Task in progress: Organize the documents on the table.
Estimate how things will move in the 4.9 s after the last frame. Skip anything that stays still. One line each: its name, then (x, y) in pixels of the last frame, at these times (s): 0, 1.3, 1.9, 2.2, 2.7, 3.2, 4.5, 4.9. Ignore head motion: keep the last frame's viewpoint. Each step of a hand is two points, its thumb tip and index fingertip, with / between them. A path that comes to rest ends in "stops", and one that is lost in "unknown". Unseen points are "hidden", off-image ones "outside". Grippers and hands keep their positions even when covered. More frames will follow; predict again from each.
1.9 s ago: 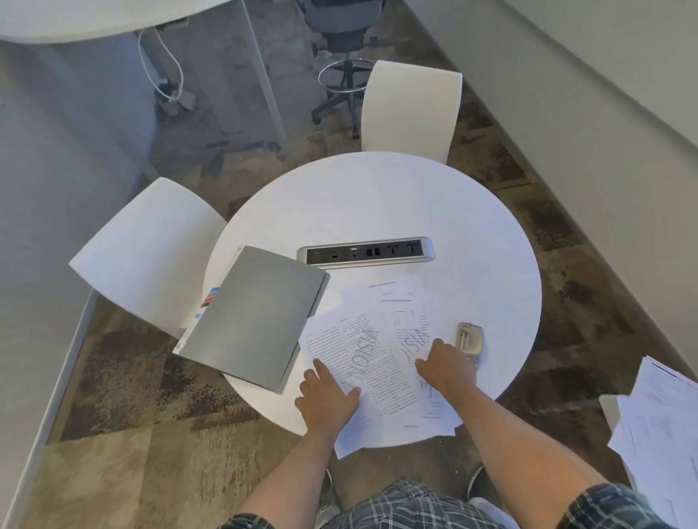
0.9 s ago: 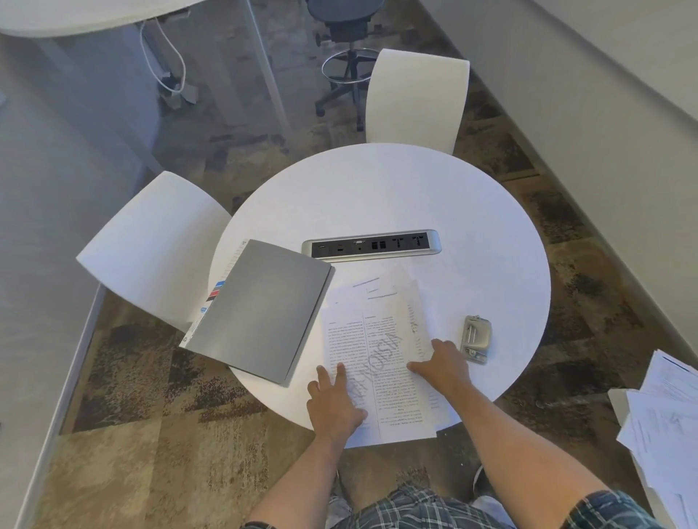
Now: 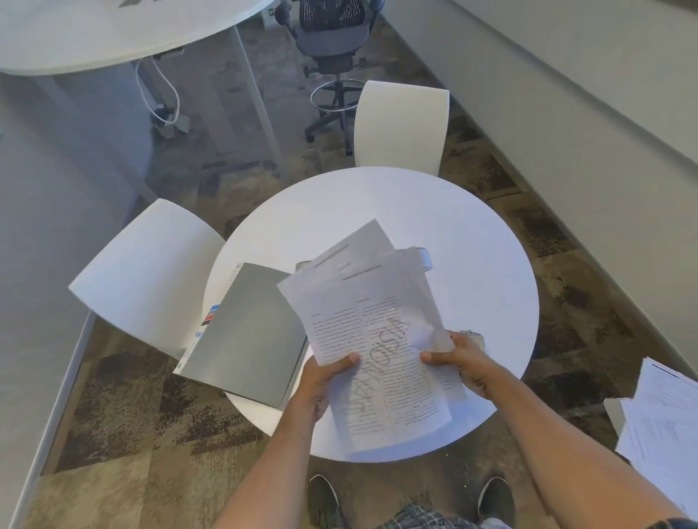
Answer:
stack of printed white papers: (373, 340) (396, 329) (386, 361) (385, 368) (383, 366) (381, 373) (384, 369) (387, 368)
small metal hole punch: (473, 342) (473, 342) (473, 342) (473, 342) (473, 342) (476, 349) (448, 356) (446, 356)
left hand: (362, 361)/(354, 344) (372, 347)/(366, 328) (344, 364)/(341, 361) (335, 376)/(337, 378) (343, 372)/(342, 375) (339, 381)/(337, 385) (340, 382)/(340, 386) (343, 380)/(343, 383)
right hand: (421, 359)/(416, 347) (413, 339)/(417, 321) (427, 354)/(424, 356) (434, 367)/(431, 367) (452, 361)/(440, 356) (483, 349)/(480, 347) (458, 354)/(453, 354) (457, 355)/(452, 350)

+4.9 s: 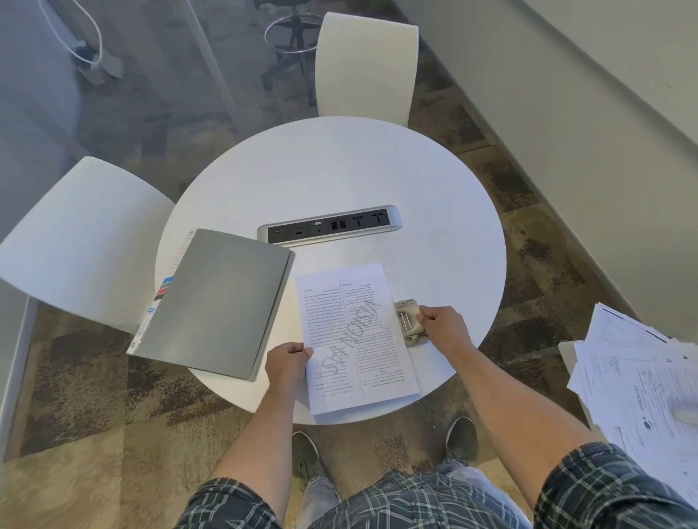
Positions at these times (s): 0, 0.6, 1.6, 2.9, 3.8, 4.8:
stack of printed white papers: (354, 336) (359, 335) (366, 332) stops
small metal hole punch: (412, 322) (412, 322) (412, 321) (414, 321) (413, 319) (434, 312)
left hand: (310, 351)/(310, 355) (316, 350)/(316, 353) (322, 344)/(322, 348) (325, 344)/(322, 346) (325, 340)/(317, 342) (325, 341)/(316, 342)
right hand: (423, 316)/(418, 312) (422, 318)/(416, 321) (418, 316)/(416, 324) (417, 320)/(435, 325) (414, 318)/(437, 317) (441, 307)/(451, 310)

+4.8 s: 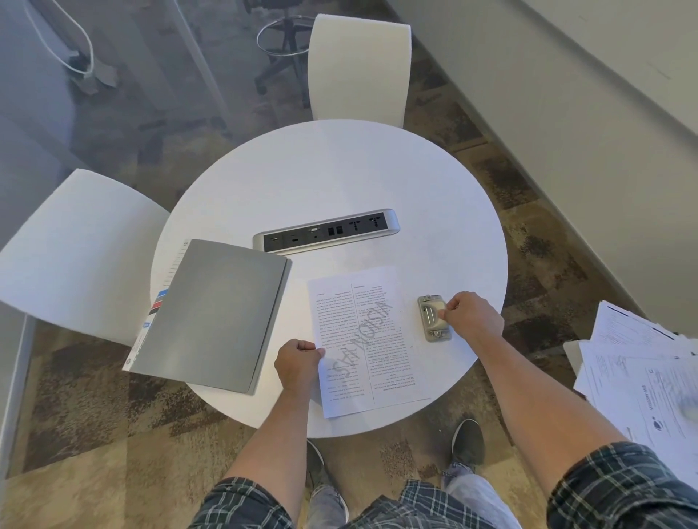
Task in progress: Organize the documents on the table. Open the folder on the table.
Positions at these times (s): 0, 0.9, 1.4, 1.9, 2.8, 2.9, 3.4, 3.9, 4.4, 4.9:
stack of printed white papers: (365, 339) (370, 333) (385, 329) (391, 332) (367, 335) stops
grey ring binder folder: (211, 314) (211, 314) (211, 314) (211, 314) (184, 320) (185, 324) (208, 332) (202, 341) (169, 359) (181, 360)
left hand: (323, 352)/(315, 353) (357, 327)/(356, 322) (357, 331)/(355, 335) (314, 336)/(318, 338) (218, 360)/(213, 371) (220, 363)/(220, 373) (217, 362)/(215, 363) (193, 369)/(186, 370) (65, 412)/(112, 383) (186, 394)/(106, 389)
right hand: (441, 312)/(451, 315) (346, 331)/(348, 325) (359, 345)/(359, 320) (354, 350)/(367, 317) (313, 372)/(343, 316) (316, 369)/(341, 324) (286, 354)/(317, 340) (306, 345)/(307, 347) (319, 342)/(315, 337) (337, 338)/(344, 323)

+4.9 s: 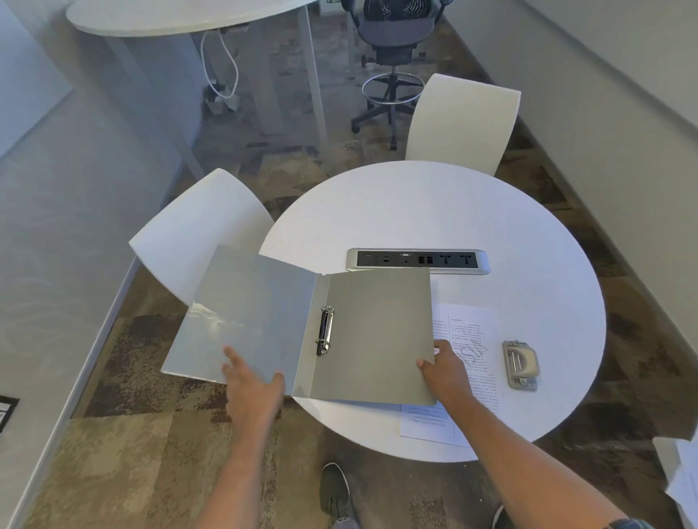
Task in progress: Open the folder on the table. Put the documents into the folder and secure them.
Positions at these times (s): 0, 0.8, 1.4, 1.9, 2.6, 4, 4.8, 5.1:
stack of printed white papers: (452, 369) (452, 369) (452, 369) (452, 369) (452, 369) (452, 369) (468, 375) (471, 382)
left hand: (281, 372)/(225, 347) (313, 377)/(318, 339) (313, 376)/(323, 334) (327, 367)/(324, 343) (322, 372)/(318, 345) (398, 412)/(397, 367) (427, 428)/(426, 381) (430, 438)/(428, 387)
right hand: (422, 360)/(430, 348) (375, 368)/(360, 350) (343, 368)/(332, 334) (345, 356)/(330, 340) (347, 357)/(331, 341) (450, 384)/(474, 372) (497, 397)/(505, 404) (493, 409)/(489, 403)

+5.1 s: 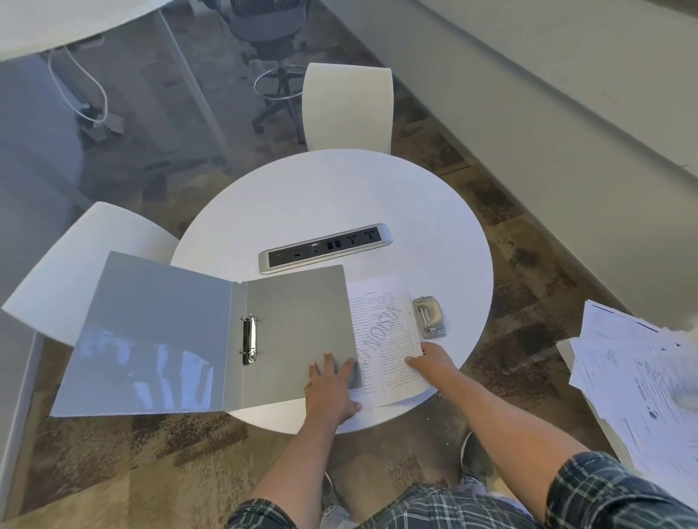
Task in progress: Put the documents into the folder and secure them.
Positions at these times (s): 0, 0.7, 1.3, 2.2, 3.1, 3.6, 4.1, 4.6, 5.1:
stack of printed white papers: (381, 341) (412, 286) (363, 316) (343, 343) (348, 311) (333, 299) (350, 321) (341, 340) (345, 350)
grey ring binder folder: (240, 344) (246, 344) (286, 350) stops
left hand: (361, 403)/(351, 358) (373, 398)/(358, 362) (394, 387)/(384, 362) (329, 360)/(330, 350) (339, 319)/(334, 327) (363, 313)/(359, 309) (316, 329)/(316, 331) (306, 338)/(304, 342) (305, 337)/(308, 341)
right hand: (408, 359)/(406, 354) (449, 316)/(445, 314) (406, 336)/(401, 332) (381, 355)/(379, 345) (344, 311)/(339, 306) (358, 303)/(349, 296) (368, 313)/(364, 311) (379, 343)/(382, 344) (388, 361)/(389, 364)

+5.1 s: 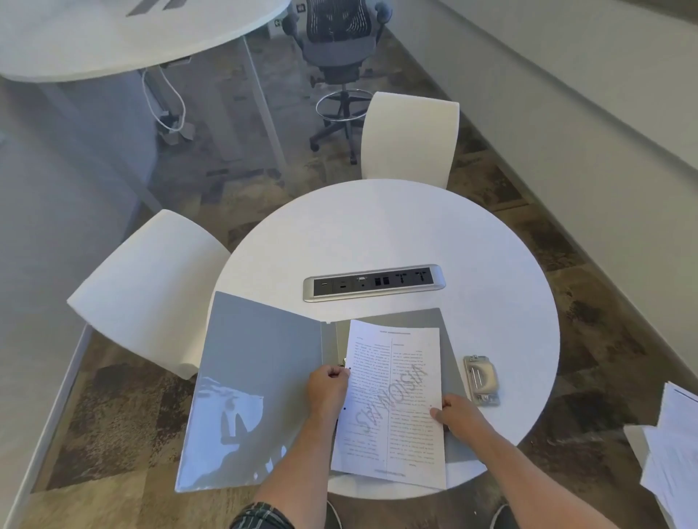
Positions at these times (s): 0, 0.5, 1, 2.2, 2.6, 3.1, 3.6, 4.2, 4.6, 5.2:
stack of printed white papers: (392, 399) (392, 379) (394, 376) (393, 373) (393, 372) (396, 378) (392, 378) (399, 378) stops
left hand: (346, 372)/(349, 377) (346, 352)/(345, 361) (352, 350)/(352, 356) (346, 355)/(348, 358) (347, 352)/(346, 356) (350, 355)/(346, 358) (348, 351)/(343, 361) (348, 359)/(347, 356) (362, 385)/(353, 383) (354, 392)/(349, 398)
right hand: (433, 412)/(434, 415) (427, 392)/(433, 397) (433, 385)/(439, 392) (434, 379)/(439, 389) (435, 376)/(441, 386) (435, 380)/(440, 389) (429, 384)/(437, 394) (432, 385)/(436, 386) (437, 396)/(441, 389) (428, 395)/(430, 386)

